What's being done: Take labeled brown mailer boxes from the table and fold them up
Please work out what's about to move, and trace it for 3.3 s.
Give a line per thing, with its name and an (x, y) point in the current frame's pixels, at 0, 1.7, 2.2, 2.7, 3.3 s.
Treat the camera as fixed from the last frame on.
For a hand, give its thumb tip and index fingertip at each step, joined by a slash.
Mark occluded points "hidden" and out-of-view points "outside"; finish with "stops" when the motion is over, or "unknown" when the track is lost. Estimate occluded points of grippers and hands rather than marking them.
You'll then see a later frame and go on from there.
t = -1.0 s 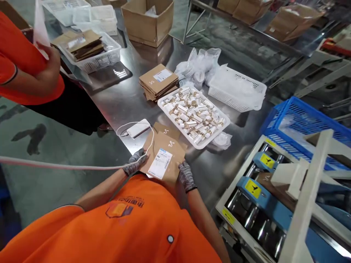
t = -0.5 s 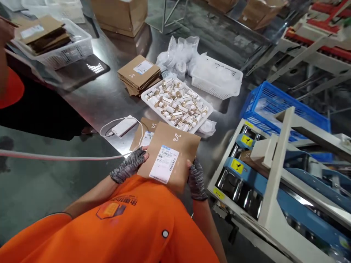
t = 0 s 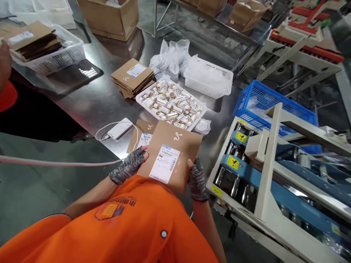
brown mailer box with white label: (169, 156) (172, 164) (171, 165) (169, 169) (170, 169)
left hand: (150, 153)/(152, 149) (151, 154)/(155, 155) (148, 157)/(155, 154) (144, 166)/(153, 161) (145, 164)/(153, 160)
right hand: (187, 159)/(187, 154) (196, 164)/(192, 161) (195, 164)/(189, 160) (191, 167)/(187, 165) (193, 168)/(191, 169)

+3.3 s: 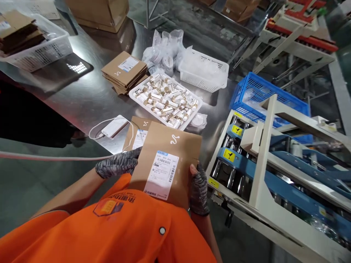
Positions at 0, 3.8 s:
left hand: (141, 161)/(149, 156) (157, 161)/(161, 147)
right hand: (189, 163)/(187, 164) (169, 170)/(168, 162)

